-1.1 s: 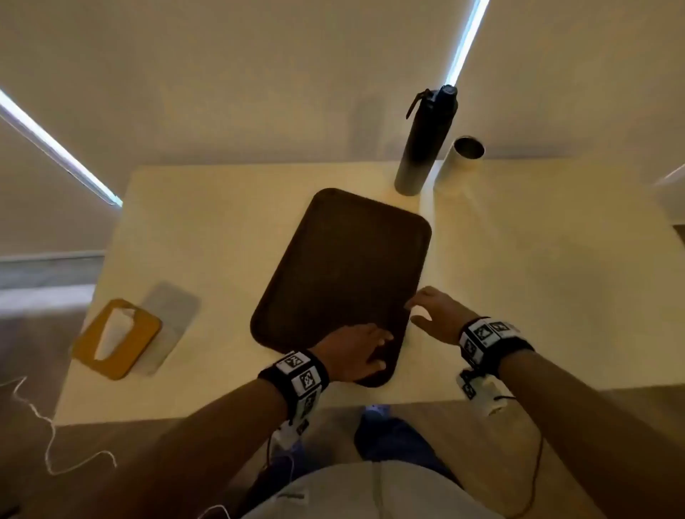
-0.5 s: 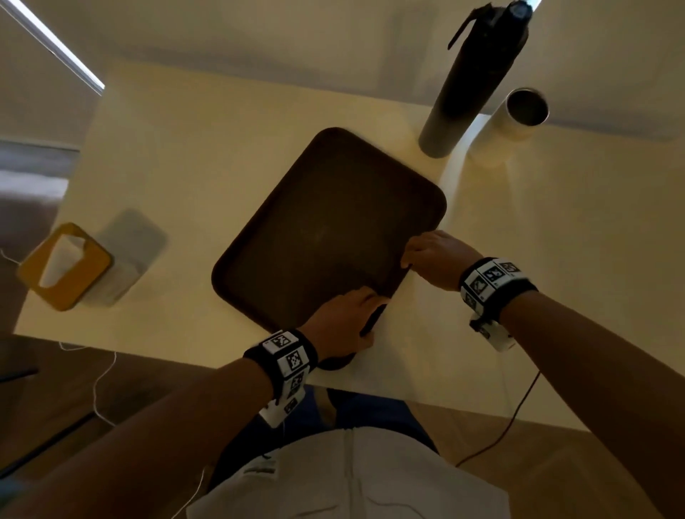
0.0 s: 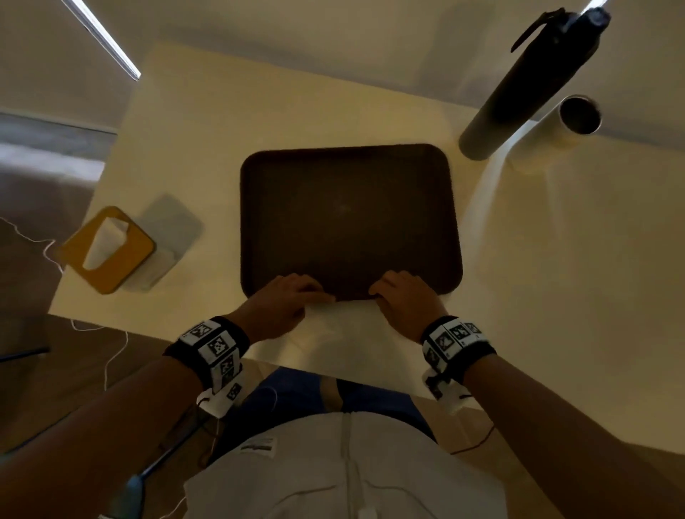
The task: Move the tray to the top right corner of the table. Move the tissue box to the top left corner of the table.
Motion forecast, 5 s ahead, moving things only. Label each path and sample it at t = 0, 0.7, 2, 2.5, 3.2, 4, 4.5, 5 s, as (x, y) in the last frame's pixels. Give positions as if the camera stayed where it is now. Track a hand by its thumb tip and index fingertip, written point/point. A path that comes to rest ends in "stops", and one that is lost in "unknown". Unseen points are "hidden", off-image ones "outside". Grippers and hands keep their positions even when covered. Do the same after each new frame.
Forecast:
dark brown tray: (349, 222) (337, 219) (337, 154) (337, 154) (338, 155) (346, 156) stops
left hand: (301, 308)/(331, 296) (261, 284)/(223, 237) (257, 209)/(223, 171) (257, 209)/(225, 170) (256, 208)/(225, 170) (108, 284)/(116, 254) (56, 293)/(71, 220) (76, 280)/(93, 217)
right hand: (381, 298)/(376, 291) (381, 309)/(442, 277) (378, 239)/(435, 209) (378, 239)/(435, 209) (376, 239)/(436, 210) (209, 294)/(214, 246) (115, 302)/(160, 227) (103, 299)/(157, 227)

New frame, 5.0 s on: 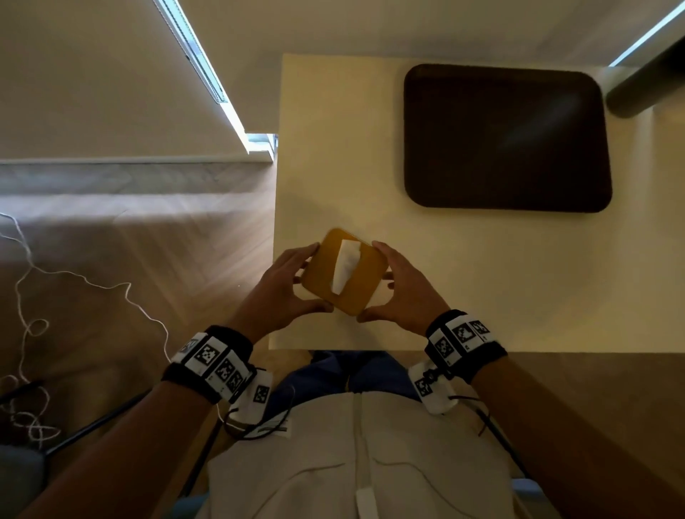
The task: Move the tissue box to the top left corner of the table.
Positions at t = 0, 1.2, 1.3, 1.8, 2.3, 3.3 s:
tissue box with orange lid: (345, 271) (342, 83) (342, 81) (342, 88) (338, 72) (339, 70)
left hand: (333, 308)/(316, 245) (324, 116)/(313, 65) (324, 114)/(313, 63) (347, 125)/(304, 98) (343, 108)/(311, 67) (324, 106)/(312, 62)
right hand: (355, 322)/(374, 242) (347, 129)/(373, 68) (350, 127)/(374, 67) (373, 118)/(375, 73) (360, 106)/(365, 70) (352, 107)/(363, 79)

